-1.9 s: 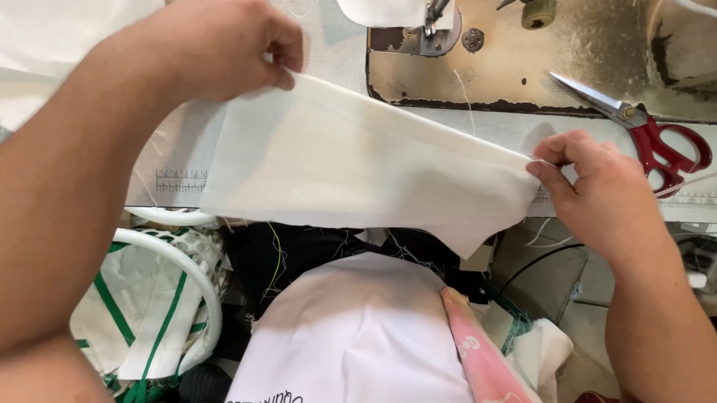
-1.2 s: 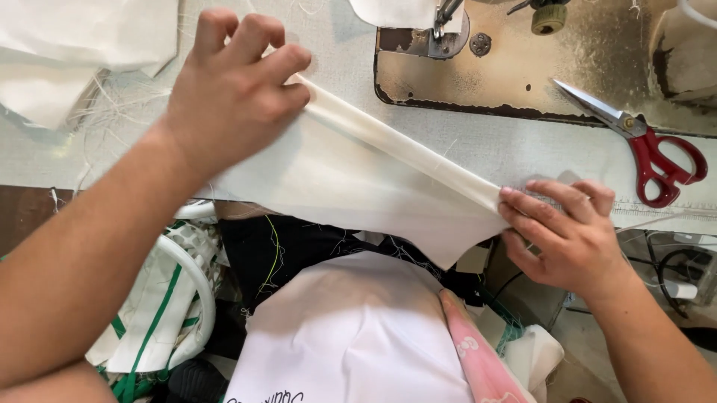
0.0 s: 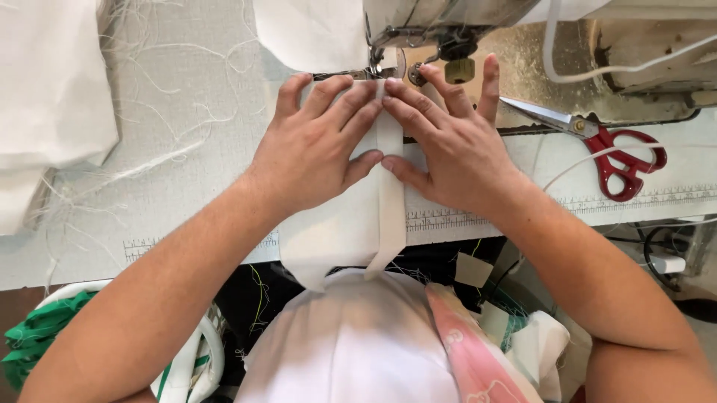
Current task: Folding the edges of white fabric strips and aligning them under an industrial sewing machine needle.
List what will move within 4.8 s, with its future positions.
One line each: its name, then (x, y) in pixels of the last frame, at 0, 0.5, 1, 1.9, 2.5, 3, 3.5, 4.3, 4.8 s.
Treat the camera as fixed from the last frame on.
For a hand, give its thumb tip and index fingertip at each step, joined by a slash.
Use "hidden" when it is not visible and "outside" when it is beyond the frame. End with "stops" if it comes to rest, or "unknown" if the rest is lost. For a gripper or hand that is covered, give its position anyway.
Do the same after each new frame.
white fabric strip: (342, 181) (341, 183) (334, 167) (341, 179) (338, 144) (340, 136) (341, 136) (336, 119) (341, 120)
left hand: (383, 152)/(375, 97) (383, 139)/(373, 94) (389, 299)/(367, 280) (398, 231)/(386, 187) (387, 169)/(380, 127) (393, 236)/(382, 176) (394, 243)/(379, 187) (393, 214)/(389, 153) (384, 229)/(371, 170)
right hand: (379, 159)/(383, 94) (377, 146)/(382, 77) (463, 220)/(455, 211) (411, 303)/(402, 298) (405, 244)/(396, 242) (416, 252)/(402, 246) (415, 256)/(402, 248) (426, 240)/(400, 226) (396, 237)/(397, 235)

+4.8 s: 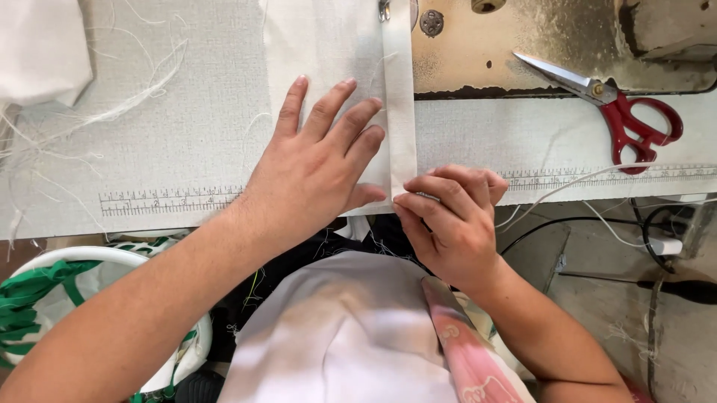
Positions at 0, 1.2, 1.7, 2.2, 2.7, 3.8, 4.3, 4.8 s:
white fabric strip: (342, 81) (335, 30) (345, 2) outside outside stops
white fabric strip: hidden hidden hidden hidden hidden (328, 140) (361, 166) (350, 167)
left hand: (384, 195)/(373, 128) (385, 125)/(373, 53) (387, 45)/outside unknown
right hand: (398, 201)/(400, 199) (420, 149)/(388, 131) (423, 77)/(388, 49) (456, 149)/(421, 132) (429, 217)/(405, 204) (467, 147)/(486, 114) (516, 132)/(513, 127) (521, 121)/(509, 134)

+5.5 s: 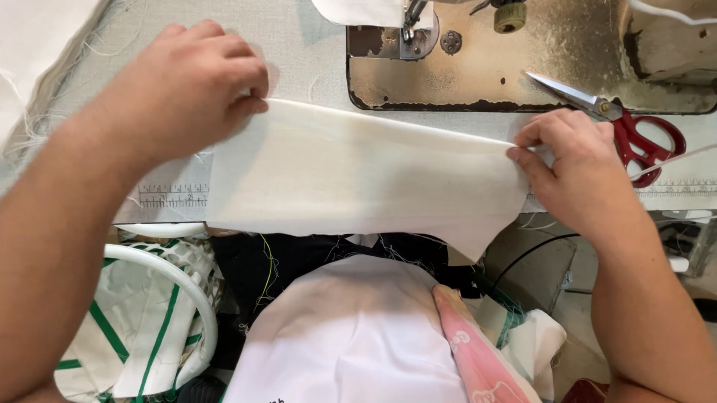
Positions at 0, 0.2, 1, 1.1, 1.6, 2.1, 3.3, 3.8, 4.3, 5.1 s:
white fabric strip: (367, 177) (364, 169) (353, 177) (353, 178) (362, 174) (359, 141) (365, 164) (373, 177) (374, 144) (373, 130)
left hand: (263, 108)/(261, 102) (252, 86)/(262, 68) (254, 62)/(251, 99) (264, 69)/(261, 92) (413, 164)/(408, 108) (414, 143)/(416, 74) (399, 268)/(391, 263) (416, 191)/(398, 155) (420, 185)/(413, 128) (427, 201)/(420, 136)
right hand: (517, 154)/(523, 151) (513, 151)/(524, 138) (503, 161)/(505, 172) (520, 189)/(500, 177) (404, 285)/(395, 278) (408, 130)/(415, 67) (443, 232)/(436, 223) (437, 258)/(420, 250) (435, 239)/(420, 231) (443, 251)/(424, 242)

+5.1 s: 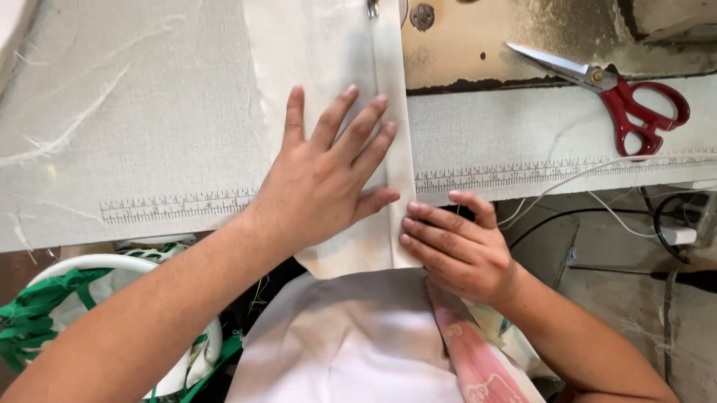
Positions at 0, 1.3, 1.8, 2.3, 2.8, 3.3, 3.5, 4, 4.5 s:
white fabric strip: (334, 123) (322, 26) outside outside stops
white fabric strip: hidden hidden hidden hidden outside (367, 159) (342, 160) (332, 159) (337, 178)
left hand: (402, 195)/(391, 125) (376, 118)/(363, 52) (375, 33)/outside outside outside (328, 186)/(290, 99) (210, 89)/outside (228, 87)/(227, 82) (209, 81)/(216, 117)
right hand: (419, 249)/(400, 240) (409, 142)/(384, 117) (408, 70)/(380, 42) (469, 276)/(426, 248) (401, 256)/(371, 233) (402, 221)/(397, 158) (435, 169)/(437, 121) (483, 156)/(497, 142) (503, 136)/(491, 148)

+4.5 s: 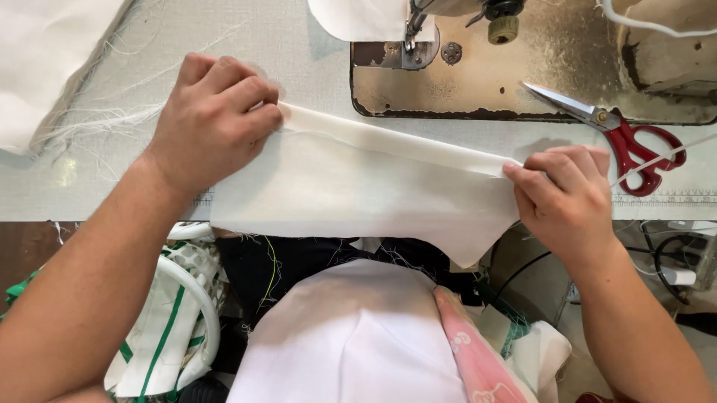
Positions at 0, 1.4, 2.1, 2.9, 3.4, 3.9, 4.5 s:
white fabric strip: (367, 185) (351, 182) (358, 174) (365, 147) (366, 142) (361, 136) (372, 178)
left hand: (270, 90)/(270, 121) (285, 73)/(274, 95) (416, 186)/(404, 118) (415, 149)/(414, 80) (416, 135)/(411, 69) (401, 272)/(380, 249) (413, 216)/(400, 192)
right hand: (519, 161)/(508, 170) (495, 201)/(498, 210) (395, 284)/(389, 266) (412, 126)/(415, 65) (413, 111)/(416, 57) (487, 189)/(483, 179) (423, 265)/(403, 261)

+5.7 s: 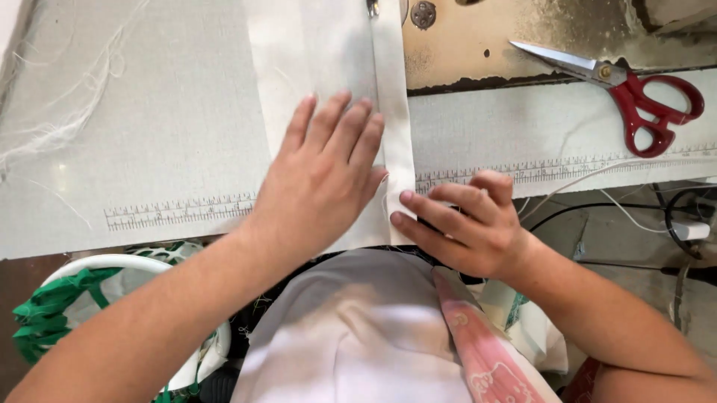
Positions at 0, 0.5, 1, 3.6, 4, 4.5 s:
white fabric strip: (330, 106) (330, 103) (326, 64) outside stops
white fabric strip: hidden hidden hidden (13, 101) (342, 155) (324, 171)
left hand: (386, 169)/(378, 116) (401, 208)/(385, 140) (360, 273)/(398, 203) (17, 88)/(66, 88) (332, 172)/(310, 104) (183, 83)/(194, 98)
right hand: (409, 221)/(398, 216) (407, 230)/(397, 225) (444, 192)/(409, 164) (404, 183)/(382, 162) (445, 160)/(451, 115) (470, 139)/(476, 124)

